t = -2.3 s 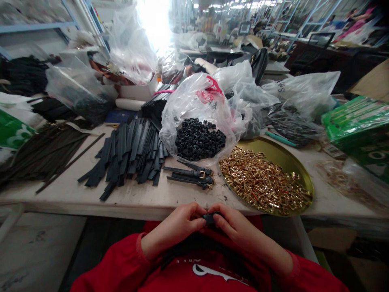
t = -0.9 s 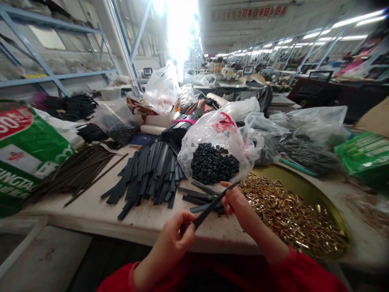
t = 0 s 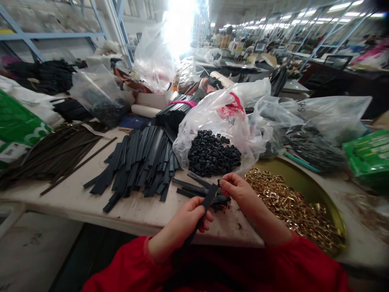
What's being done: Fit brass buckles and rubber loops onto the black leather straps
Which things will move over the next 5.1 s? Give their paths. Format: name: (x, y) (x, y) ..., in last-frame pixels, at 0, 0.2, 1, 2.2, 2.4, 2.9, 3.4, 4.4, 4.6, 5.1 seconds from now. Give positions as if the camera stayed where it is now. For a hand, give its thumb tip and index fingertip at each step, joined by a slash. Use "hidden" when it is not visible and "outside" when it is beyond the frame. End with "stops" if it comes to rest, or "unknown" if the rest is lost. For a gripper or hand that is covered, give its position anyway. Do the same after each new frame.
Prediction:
black leather strap: (205, 206) (218, 206) (232, 219) (232, 223) (237, 222) (243, 236) (237, 249) (208, 199) (208, 200) (226, 237)
brass buckle: hidden hidden hidden (238, 227) (241, 224) (229, 231) (223, 237) hidden hidden hidden
small black rubber loop: (219, 183) (223, 196) hidden hidden hidden hidden hidden hidden hidden hidden
small black rubber loop: hidden hidden hidden hidden hidden hidden hidden hidden (222, 181) (223, 218)
left hand: (206, 208)/(210, 206) (211, 208)/(211, 215) (221, 220)/(224, 220) (228, 222)/(227, 222) (224, 220)/(225, 227) (228, 233)/(226, 240) (224, 236)/(220, 244) (211, 200)/(211, 203) (210, 196)/(210, 200) (219, 227)/(222, 222)
right hand: (219, 181)/(220, 182) (227, 194)/(222, 191) (227, 216)/(226, 204) (230, 226)/(228, 215) (239, 219)/(235, 213) (230, 228)/(228, 234) (227, 237)/(227, 238) (225, 172)/(226, 174) (223, 179)/(223, 185) (224, 225)/(222, 216)

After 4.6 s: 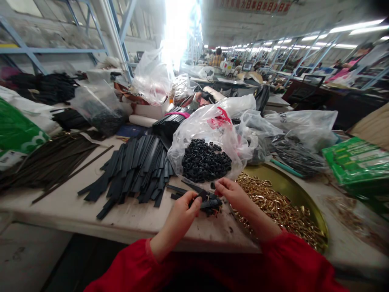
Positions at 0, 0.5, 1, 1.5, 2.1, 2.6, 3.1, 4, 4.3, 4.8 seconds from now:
black leather strap: (198, 200) (221, 252) (214, 253) (210, 234) (231, 254) (229, 278) (186, 214) (195, 223) stops
black leather strap: hidden hidden hidden hidden hidden hidden hidden (185, 198) (185, 222) (216, 229)
brass buckle: hidden hidden (205, 227) (216, 227) hidden hidden hidden (216, 217) stops
small black rubber loop: (213, 186) (213, 219) (213, 234) (211, 230) hidden hidden hidden hidden hidden hidden
small black rubber loop: hidden hidden hidden hidden hidden hidden hidden hidden (211, 184) (223, 223)
left hand: (201, 199)/(201, 203) (210, 228)/(212, 223) (211, 232)/(204, 220) (213, 234)/(210, 230) (220, 248)/(217, 242) (217, 262)/(218, 261) (177, 188)/(176, 191) (192, 201)/(194, 195) (202, 193)/(203, 196) (217, 238)/(220, 224)
right hand: (214, 183)/(214, 189) (213, 224)/(212, 217) (215, 231)/(208, 230) (214, 230)/(215, 232) (217, 234)/(220, 235) (223, 252)/(217, 251) (207, 216)/(210, 211) (214, 176)/(213, 175) (211, 182)/(213, 187) (221, 227)/(220, 224)

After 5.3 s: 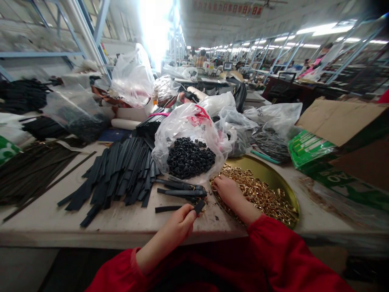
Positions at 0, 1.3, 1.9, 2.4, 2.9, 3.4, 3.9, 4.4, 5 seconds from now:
black leather strap: (199, 207) (192, 207) (197, 221) (201, 212) (203, 222) (186, 197) (188, 191) (196, 212) (188, 219)
brass buckle: hidden (199, 217) (198, 218) (196, 216) (194, 223) (194, 218) (194, 214) (194, 210) (198, 208)
small black rubber loop: hidden hidden hidden hidden hidden (200, 168) (194, 185) (199, 213) (195, 216)
left hand: (196, 210)/(196, 219) (197, 213)/(195, 218) (200, 224)/(203, 234) (198, 219)/(198, 229) (199, 228)/(193, 238) (188, 199)/(190, 201) (190, 191)/(191, 196) (193, 214)/(195, 205) (195, 219)/(195, 217)
right hand: (217, 184)/(216, 186) (198, 224)/(197, 217) (200, 216)/(199, 214) (201, 211)/(199, 221) (198, 225)/(201, 226) (201, 169)/(200, 170) (197, 182)/(200, 187) (207, 205)/(199, 211) (197, 209)/(203, 216)

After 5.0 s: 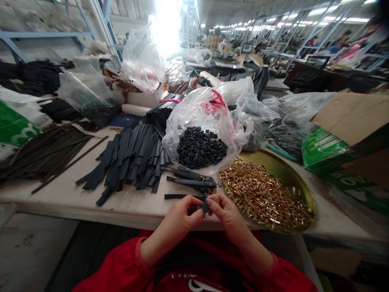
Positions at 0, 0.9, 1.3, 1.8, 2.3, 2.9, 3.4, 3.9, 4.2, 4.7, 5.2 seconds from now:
black leather strap: (198, 208) (199, 210) (185, 196) (186, 196) (181, 193) stops
black leather strap: hidden hidden hidden (141, 174) (204, 204) (180, 205) (180, 214) (178, 214) (179, 204) (168, 169) (209, 222)
brass buckle: (208, 199) (207, 208) hidden hidden hidden hidden hidden hidden hidden hidden hidden
small black rubber loop: hidden hidden hidden hidden hidden hidden hidden hidden hidden (204, 177) (210, 201)
left hand: (205, 210)/(204, 208) (202, 216)/(202, 227) (148, 170)/(145, 169) (144, 178)/(140, 180) (197, 204)/(204, 200) (190, 185)/(194, 179) (190, 192)/(194, 185) (187, 189)/(191, 185) (186, 182)/(190, 179) (167, 167)/(170, 162) (205, 234)/(223, 229)
right hand: (208, 200)/(213, 207) (204, 208)/(199, 208) (195, 197)/(199, 186) (198, 199)/(199, 184) (185, 216)/(180, 211) (209, 163)/(206, 161) (213, 158)/(212, 154) (211, 161)/(209, 158) (209, 162)/(210, 162) (206, 172)/(203, 176) (214, 202)/(213, 208)

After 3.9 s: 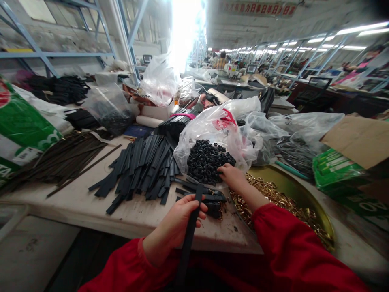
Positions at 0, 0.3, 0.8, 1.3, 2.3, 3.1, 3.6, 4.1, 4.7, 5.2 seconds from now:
black leather strap: (190, 229) (191, 218) (187, 183) (225, 240) (222, 229) (228, 213) (220, 233) (227, 224) (221, 203) (215, 212)
brass buckle: hidden hidden hidden hidden hidden hidden hidden hidden (229, 207) (225, 220)
small black rubber loop: hidden hidden (216, 191) (225, 218) hidden hidden hidden hidden hidden hidden
left hand: (200, 203)/(203, 198) (199, 195)/(202, 192) (187, 181)/(189, 176) (222, 254)/(241, 249) (221, 234)/(225, 241) (227, 217)/(227, 213) (230, 237)/(232, 239) (222, 227)/(220, 239) (227, 210)/(223, 213) (218, 220)/(218, 224)
right hand: (220, 174)/(218, 171) (219, 175)/(219, 175) (219, 186)/(215, 190) (230, 219)/(227, 225) (222, 232)/(220, 226) (250, 201)/(249, 203) (226, 229)/(229, 233) (246, 197)/(248, 197) (230, 206)/(224, 203) (225, 230)/(225, 216)

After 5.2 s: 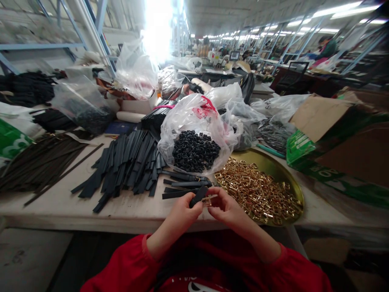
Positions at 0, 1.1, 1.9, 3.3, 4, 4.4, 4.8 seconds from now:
black leather strap: (199, 196) (204, 205) (208, 215) (201, 196) (199, 201) (198, 199) (203, 208)
brass buckle: (207, 201) (205, 201) (200, 219) hidden hidden (195, 200) (197, 205)
small black rubber loop: hidden hidden hidden (205, 194) (205, 196) (202, 195) (203, 208)
left hand: (201, 202)/(201, 206) (205, 211)/(206, 213) (207, 224)/(200, 235) (202, 198)/(199, 203) (201, 200)/(202, 205) (198, 204)/(202, 196) (200, 209)/(198, 200)
right hand: (207, 210)/(207, 199) (207, 204)/(208, 204) (202, 221)/(205, 223) (208, 192)/(205, 190) (207, 195)/(207, 195) (206, 195)/(205, 197) (213, 200)/(208, 207)

